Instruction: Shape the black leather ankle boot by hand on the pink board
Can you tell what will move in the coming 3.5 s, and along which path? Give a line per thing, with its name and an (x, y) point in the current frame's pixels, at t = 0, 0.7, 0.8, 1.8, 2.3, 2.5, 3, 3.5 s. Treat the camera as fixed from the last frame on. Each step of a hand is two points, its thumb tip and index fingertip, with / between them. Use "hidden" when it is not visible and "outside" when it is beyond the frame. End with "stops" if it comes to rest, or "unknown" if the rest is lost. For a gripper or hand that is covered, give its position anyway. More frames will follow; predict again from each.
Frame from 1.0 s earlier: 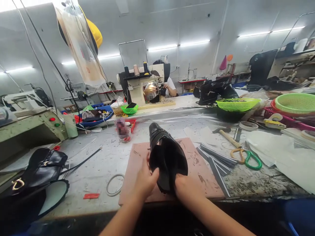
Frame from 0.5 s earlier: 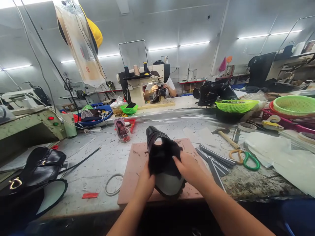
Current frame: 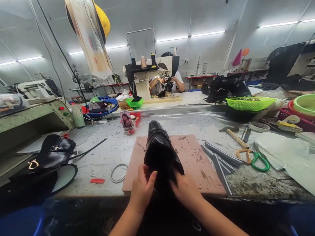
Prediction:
black leather ankle boot: (161, 154) (172, 152) (172, 152) (171, 149) (168, 145) (174, 153) stops
left hand: (154, 172)/(149, 170) (165, 175)/(167, 171) (165, 176)/(167, 172) (185, 206)/(186, 180) (181, 188)/(185, 181) (161, 188)/(169, 185) (175, 201)/(173, 171) (177, 190)/(173, 177)
right hand: (172, 180)/(168, 166) (184, 171)/(185, 170) (185, 172)/(185, 171) (187, 169)/(187, 169) (174, 155)/(169, 153) unknown

